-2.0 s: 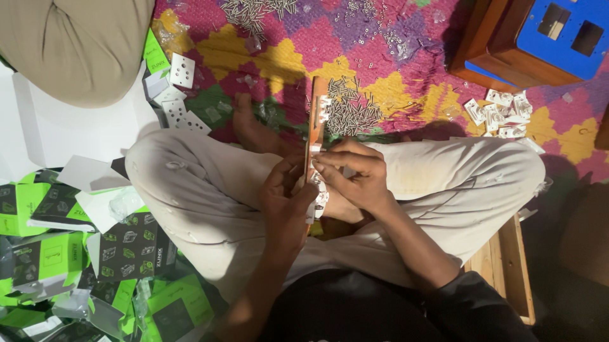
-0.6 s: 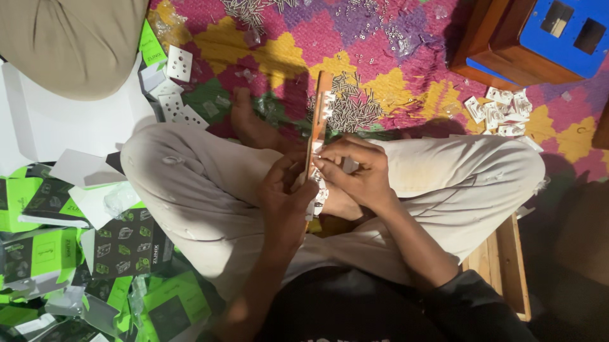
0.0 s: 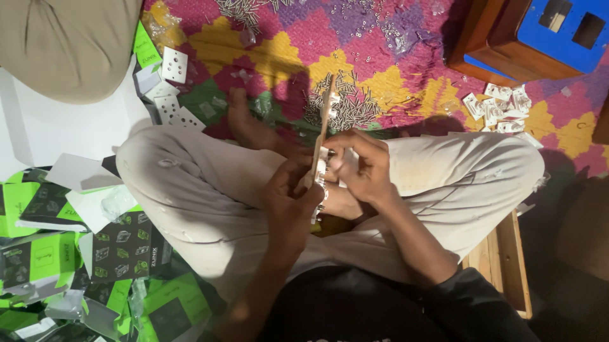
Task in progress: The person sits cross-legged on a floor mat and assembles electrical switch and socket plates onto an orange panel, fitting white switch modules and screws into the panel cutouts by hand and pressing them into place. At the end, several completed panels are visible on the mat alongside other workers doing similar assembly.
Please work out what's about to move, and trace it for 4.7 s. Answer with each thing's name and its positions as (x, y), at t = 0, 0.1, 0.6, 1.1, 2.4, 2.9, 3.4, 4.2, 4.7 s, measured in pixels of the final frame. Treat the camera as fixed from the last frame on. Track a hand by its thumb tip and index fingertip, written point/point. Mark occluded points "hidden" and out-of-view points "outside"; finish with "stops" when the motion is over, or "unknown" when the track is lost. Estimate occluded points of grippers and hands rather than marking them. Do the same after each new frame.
orange switch panel: (320, 147) (322, 148) (322, 148) (311, 151) (311, 193) (316, 214) (313, 194) (314, 186) (315, 185)
white switch module: hidden hidden hidden hidden hidden hidden outside (371, 196) (363, 194)
left hand: (321, 186)/(317, 159) (321, 186)/(316, 159) (323, 190)/(321, 162) (310, 190)/(310, 163) (327, 235)/(330, 224) (332, 239)/(333, 229) (333, 227)/(332, 219) (338, 222)/(340, 205) (344, 222)/(343, 205)
right hand: (327, 158)/(327, 147) (331, 149)/(331, 145) (327, 156)/(329, 148) (312, 159)/(318, 146) unknown

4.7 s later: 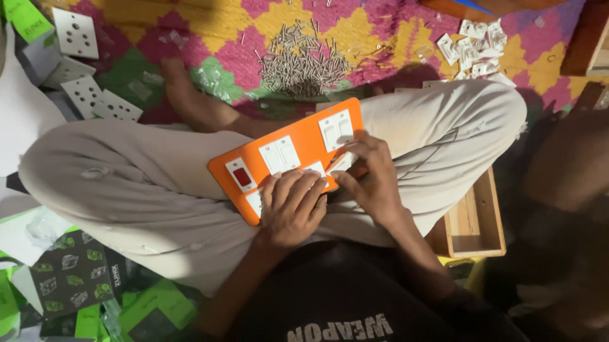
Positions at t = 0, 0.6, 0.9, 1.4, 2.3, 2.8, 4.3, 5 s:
white switch module: (341, 162) (341, 166) (335, 164) (332, 166) (339, 170) (342, 169) (334, 168) (343, 175)
left hand: (325, 195)/(322, 178) (341, 179)/(333, 154) (335, 176)/(325, 152) (332, 182)/(318, 157) (339, 179)/(327, 159) (341, 177)/(330, 158) (327, 181)/(331, 158) (326, 193)/(332, 158)
right hand: (338, 174)/(345, 150) (362, 117)/(362, 113) (313, 62)/(308, 49) (313, 48)/(310, 45) (343, 158)/(342, 155) (345, 153)/(348, 147) outside outside

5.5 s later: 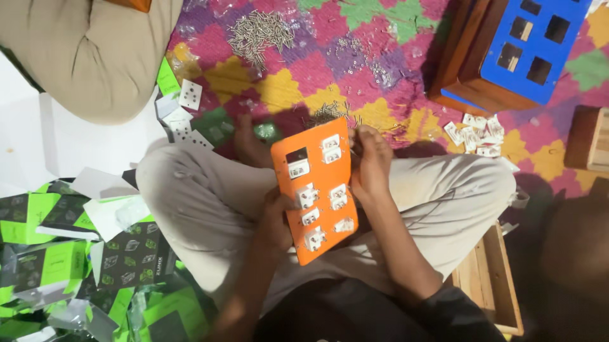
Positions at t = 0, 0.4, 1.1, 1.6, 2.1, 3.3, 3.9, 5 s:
orange switch panel: (316, 190) (337, 200) (344, 201) (340, 200) (343, 204) (338, 200) (344, 203) (354, 203)
white switch module: (299, 169) (321, 180) (328, 182) (325, 181) (328, 188) (323, 184) (329, 189) (341, 190)
left hand: (296, 203)/(312, 182) (310, 206)/(327, 192) (317, 212)/(330, 196) (314, 211)/(331, 192) (315, 215)/(326, 206) (310, 214)/(328, 195) (316, 216)/(329, 202) (324, 216)/(339, 207)
right hand: (364, 131)/(359, 130) (372, 163)/(370, 164) (377, 161)/(373, 165) (377, 161)/(373, 163) (379, 161)/(374, 164) (375, 158)/(371, 161) (363, 186)/(362, 185) (351, 190)/(354, 184)

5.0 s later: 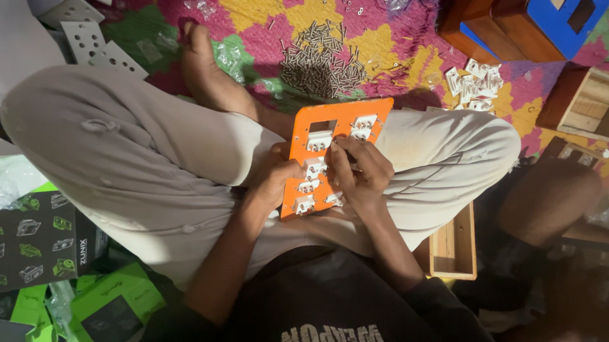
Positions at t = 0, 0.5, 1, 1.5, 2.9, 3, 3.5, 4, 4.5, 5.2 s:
orange switch panel: (332, 158) (330, 159) (329, 157) (328, 158) (327, 160) (327, 161) (337, 164) stops
white switch module: (319, 142) (316, 142) (313, 141) (313, 142) (315, 145) (315, 144) (331, 144) stops
left hand: (298, 172)/(314, 161) (297, 173)/(316, 157) (295, 172)/(315, 155) (294, 175)/(317, 157) (296, 177)/(316, 160) (298, 176)/(318, 158) (312, 173)/(335, 154) (320, 175)/(343, 157) (318, 175)/(340, 154) (315, 177)/(340, 157)
right hand: (335, 146)/(340, 140) (338, 161)/(343, 136) (335, 164)/(334, 152) (337, 154)/(339, 143) (323, 154)/(336, 146) (322, 159)/(338, 140) (335, 160)/(348, 142) (340, 161)/(353, 145) (338, 164)/(354, 142) (332, 166)/(336, 159)

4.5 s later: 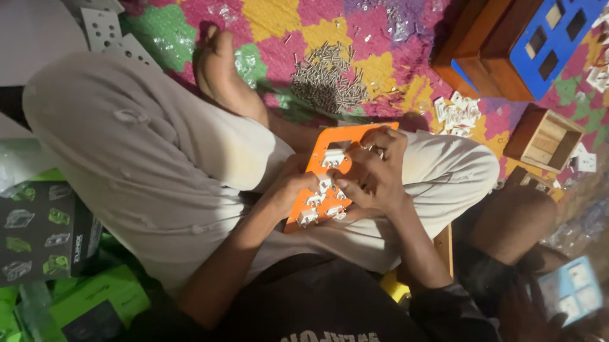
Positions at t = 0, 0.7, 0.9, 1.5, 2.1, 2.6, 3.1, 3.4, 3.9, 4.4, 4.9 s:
orange switch panel: (339, 176) (338, 176) (336, 176) (324, 177) (242, 131) (318, 157) (315, 156) (315, 156) (314, 157) (322, 156) (295, 142)
white switch module: (333, 159) (333, 158) (330, 158) (321, 156) (222, 129) (355, 173) (356, 174) (356, 174) (353, 175) (358, 175) (294, 119)
left hand: (314, 185)/(336, 166) (311, 186)/(335, 169) (312, 184)/(333, 167) (304, 186)/(321, 168) (236, 172)/(231, 142) (348, 183)/(360, 173) (345, 188)/(353, 175) (344, 190)/(352, 176) (346, 197)/(351, 186) (350, 196)/(358, 189) (283, 151)/(281, 126)
right hand: (335, 175)/(353, 155) (331, 176)/(337, 170) (335, 181)/(347, 154) (363, 127)/(368, 133) (319, 78)/(318, 72) (415, 174)/(412, 176) (355, 195)/(348, 195) (356, 198)/(352, 195) (351, 196)/(356, 197) (401, 178)/(400, 179) (345, 40)/(344, 49)

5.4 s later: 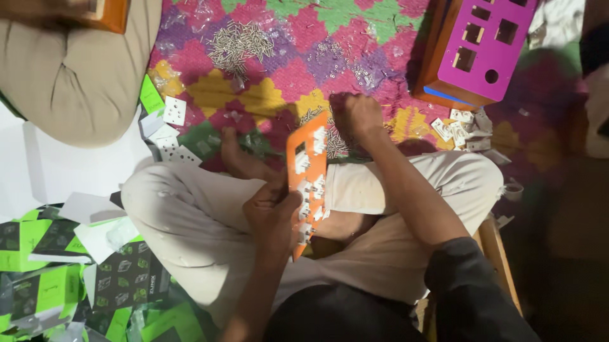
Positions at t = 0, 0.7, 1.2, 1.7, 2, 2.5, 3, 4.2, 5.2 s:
orange switch panel: (307, 182) (323, 198) (328, 194) (332, 188) (334, 189) (339, 190) (339, 188) (351, 196) (324, 230)
white switch module: (302, 162) (323, 171) hidden hidden hidden hidden hidden (381, 204) hidden
left hand: (300, 194)/(294, 170) (319, 195)/(314, 175) (324, 198)/(324, 170) (327, 195)/(325, 170) (332, 196)/(329, 174) (339, 200)/(339, 177) (343, 200)/(339, 176) (368, 234)/(396, 211) (338, 218)/(346, 202)
right hand: (340, 107)/(349, 104) (332, 180)/(334, 173) (329, 182)/(331, 173) (333, 182)/(336, 174) (335, 180)/(341, 175) (352, 168)/(348, 169) (349, 176)/(349, 168) (475, 156)/(438, 172) outside

